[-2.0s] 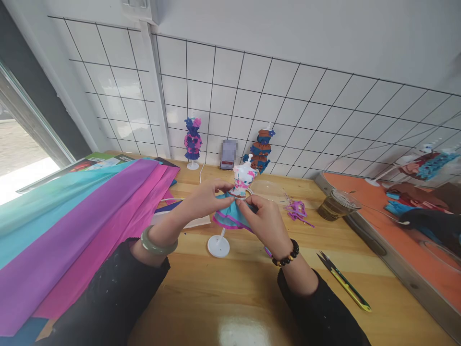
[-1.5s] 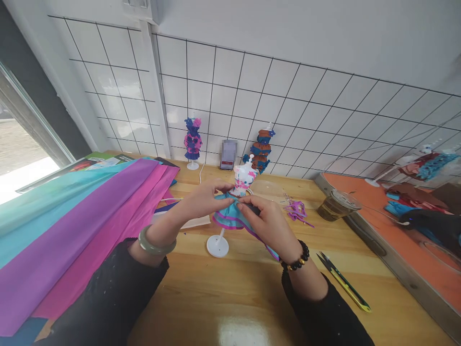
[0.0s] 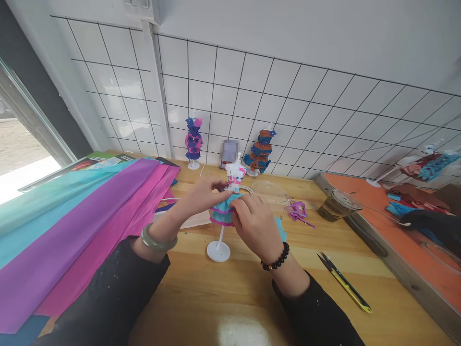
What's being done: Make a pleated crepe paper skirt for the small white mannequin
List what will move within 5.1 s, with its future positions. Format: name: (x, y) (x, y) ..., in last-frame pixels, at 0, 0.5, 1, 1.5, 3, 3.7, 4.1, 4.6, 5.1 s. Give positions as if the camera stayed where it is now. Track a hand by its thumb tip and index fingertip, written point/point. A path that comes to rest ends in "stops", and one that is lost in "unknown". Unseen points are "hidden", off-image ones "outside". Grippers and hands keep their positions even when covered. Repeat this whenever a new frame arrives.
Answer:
turquoise crepe paper strip with purple trim: (230, 207) (228, 203) (236, 210) (234, 212) (237, 216) stops
left hand: (233, 192)/(231, 191) (232, 190)/(232, 186) (234, 190)/(238, 187) (235, 196)/(237, 187) (233, 196)/(239, 188) (229, 197)/(238, 184) (231, 199)/(240, 191) (235, 201)/(240, 193) (235, 198)/(240, 193)
right hand: (235, 208)/(231, 211) (226, 216)/(224, 219) (241, 201)/(242, 201) (237, 202)/(238, 208) (236, 207)/(232, 209) (239, 202)/(239, 213) (239, 205)/(240, 212) (239, 205)/(237, 209) (239, 205)/(239, 213)

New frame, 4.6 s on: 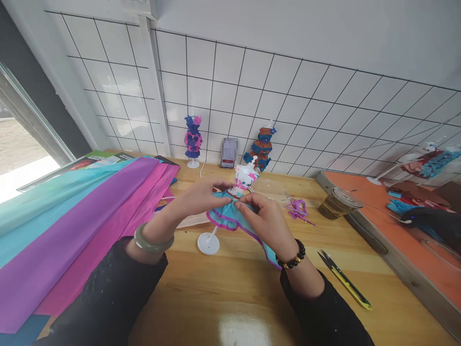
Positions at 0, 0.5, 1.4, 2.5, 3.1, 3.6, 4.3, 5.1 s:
right hand: (239, 203)/(237, 207) (239, 203)/(239, 212) (240, 201)/(243, 215) (240, 205)/(239, 210) (239, 204)/(237, 208) (239, 201)/(242, 208) stops

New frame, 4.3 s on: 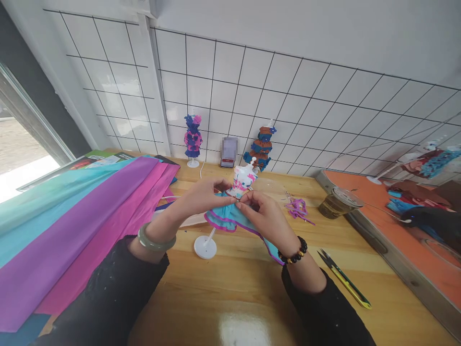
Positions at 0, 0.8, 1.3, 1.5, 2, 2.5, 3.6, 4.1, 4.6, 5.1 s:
small white mannequin on a stand: (236, 193) (235, 191) (234, 191) (234, 192) (233, 192) (234, 193) (236, 195) (234, 195) (227, 194) (225, 193)
turquoise crepe paper strip with purple trim: (237, 216) (235, 211) (236, 214) (236, 214) (235, 214) (235, 215) (237, 217) (236, 216) (231, 206) (230, 201)
left hand: (237, 200)/(236, 192) (236, 197)/(240, 191) (235, 199)/(241, 192) (235, 199)/(240, 192) (235, 199)/(238, 194) (235, 200)/(240, 196) (234, 203)/(236, 197) (241, 201)/(239, 196) (235, 189)/(224, 192) (235, 189)/(225, 189)
right hand: (239, 203)/(240, 206) (241, 202)/(242, 207) (240, 203)/(239, 211) (241, 202)/(240, 211) (241, 204)/(238, 211) (240, 208)/(237, 212) (242, 205)/(242, 211) (242, 205)/(243, 208) (243, 208)/(233, 205) (237, 211)/(233, 217)

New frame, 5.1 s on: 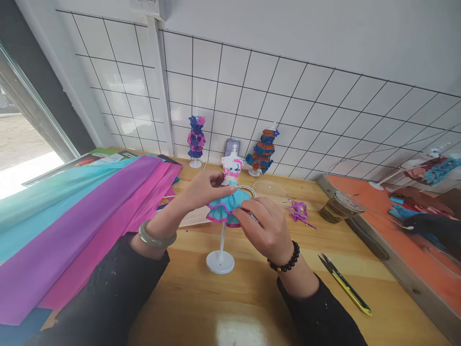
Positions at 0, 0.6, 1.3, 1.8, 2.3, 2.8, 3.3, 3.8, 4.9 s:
turquoise crepe paper strip with purple trim: (233, 202) (235, 202) (235, 202) (235, 211) (237, 213) stops
left hand: (238, 190)/(228, 190) (239, 190)/(229, 192) (241, 191)/(234, 191) (242, 200)/(242, 194) (238, 201)/(238, 195) (239, 205)/(240, 194) (238, 202)/(240, 194) (238, 204)/(242, 194) (245, 204)/(243, 195)
right hand: (240, 212)/(236, 218) (238, 209)/(233, 209) (234, 215)/(226, 216) (247, 201)/(243, 187) (243, 207)/(247, 211) (244, 205)/(243, 213) (245, 205)/(243, 213) (245, 208)/(239, 212) (241, 204)/(244, 209)

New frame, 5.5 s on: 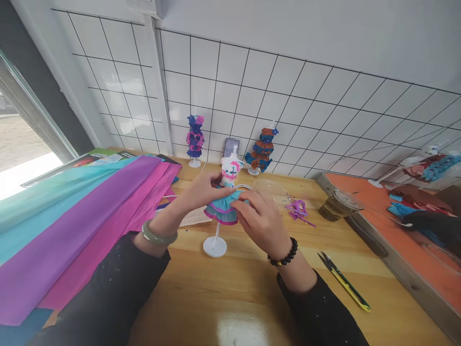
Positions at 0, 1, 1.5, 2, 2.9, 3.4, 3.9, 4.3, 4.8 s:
small white mannequin on a stand: (225, 192) (230, 194) (232, 193) stops
turquoise crepe paper strip with purple trim: (228, 204) (235, 212) (235, 215) (235, 215) (238, 214) (237, 218) stops
left hand: (235, 189)/(230, 188) (237, 198)/(238, 192) (240, 204)/(240, 193) (236, 203)/(240, 193) (234, 204)/(240, 192) (238, 206)/(243, 192) (238, 203)/(241, 195) stops
right hand: (241, 207)/(231, 209) (242, 205)/(241, 200) (242, 204)/(241, 207) (242, 209)/(239, 209) (247, 206)/(244, 209) (243, 209)/(239, 213) (241, 207)/(238, 209) (241, 205)/(240, 207) (240, 204)/(242, 206)

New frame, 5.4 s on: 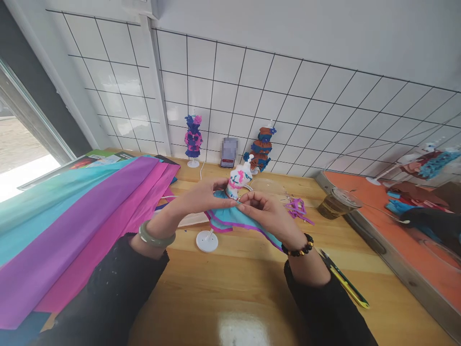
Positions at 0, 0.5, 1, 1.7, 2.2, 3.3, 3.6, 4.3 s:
turquoise crepe paper strip with purple trim: (237, 216) (232, 214) (232, 217) (233, 217) (232, 217) (232, 216) (232, 216) (238, 207)
left hand: (238, 204)/(240, 193) (231, 203)/(242, 184) (230, 204)/(242, 179) (228, 206)/(242, 179) (228, 209)/(242, 179) (229, 208)/(246, 185) (234, 210)/(243, 189) (234, 198)/(241, 171)
right hand: (238, 205)/(238, 205) (235, 209)/(239, 214) (237, 207)/(236, 215) (234, 211)/(231, 215) (234, 208)/(232, 209) (234, 207)/(235, 210) (234, 206)/(238, 209) (249, 208)/(247, 204)

